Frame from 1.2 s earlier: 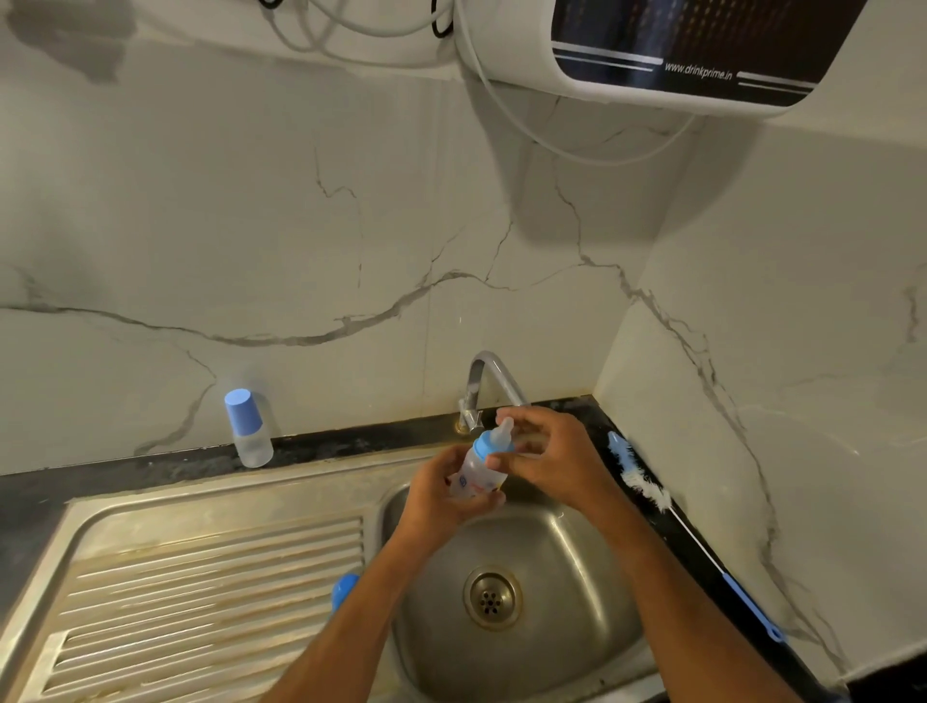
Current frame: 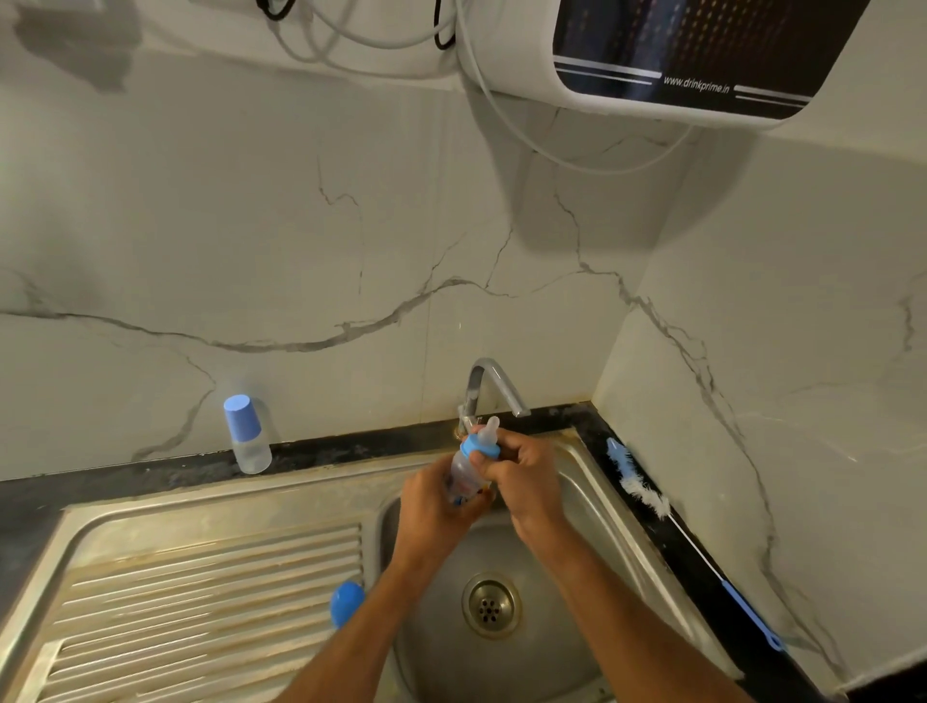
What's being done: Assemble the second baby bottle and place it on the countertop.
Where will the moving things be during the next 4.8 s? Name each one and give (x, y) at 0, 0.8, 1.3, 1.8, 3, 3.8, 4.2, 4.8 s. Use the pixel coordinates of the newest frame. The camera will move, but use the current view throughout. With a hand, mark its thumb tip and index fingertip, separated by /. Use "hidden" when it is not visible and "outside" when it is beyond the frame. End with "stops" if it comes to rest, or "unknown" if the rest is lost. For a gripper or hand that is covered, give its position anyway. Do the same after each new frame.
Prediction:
clear baby bottle with blue collar: (472, 465) (316, 499) (255, 543) (292, 526) (360, 507) (370, 502) (365, 506) (348, 496)
blue dome bottle cap: (346, 603) (346, 603) (336, 605) (406, 478) (365, 480) (367, 470) (361, 476) (343, 465)
left hand: (498, 492)/(480, 466) (344, 520)/(317, 498) (286, 562)/(259, 535) (321, 546)/(296, 515) (388, 523)/(366, 484) (398, 516)/(373, 476) (393, 521)/(371, 481) (381, 503)/(355, 467)
right hand: (472, 450)/(474, 426) (359, 550)/(375, 540) (348, 615)/(342, 606) (425, 489)/(423, 485) (370, 498)/(357, 451) (375, 473)/(361, 409) (343, 474)/(387, 475) (351, 492)/(339, 448)

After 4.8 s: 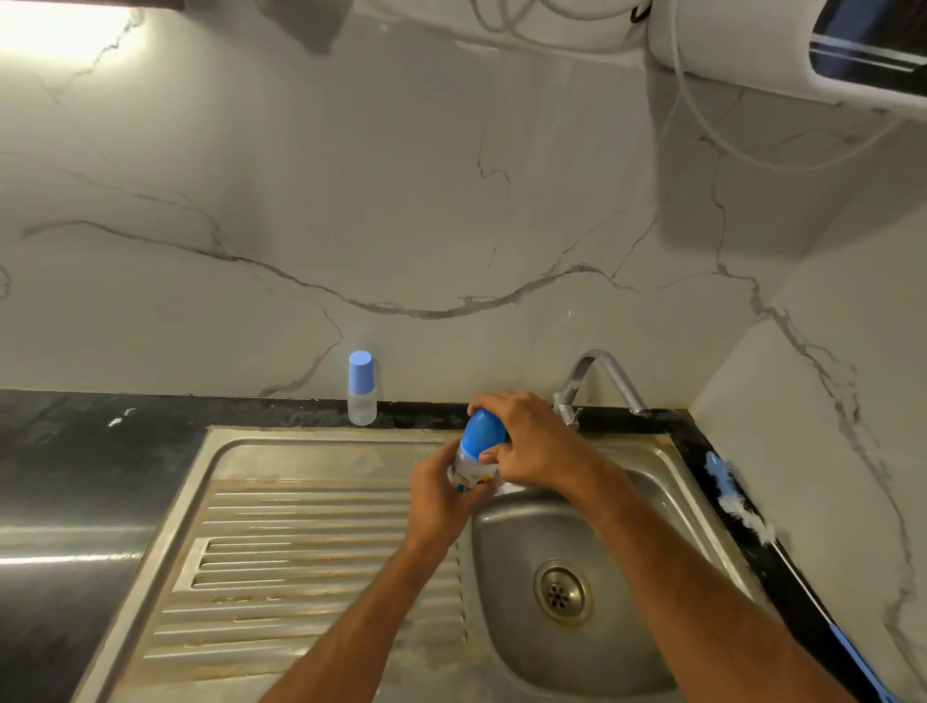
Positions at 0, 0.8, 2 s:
clear baby bottle with blue collar: (474, 462) (424, 419) (408, 401)
blue dome bottle cap: (484, 433) (427, 394) (410, 380)
left hand: (503, 475)/(484, 436) (448, 427)/(427, 400) (403, 409)/(406, 394)
right hand: (480, 459)/(472, 416) (411, 436)/(428, 404) (401, 413)/(417, 394)

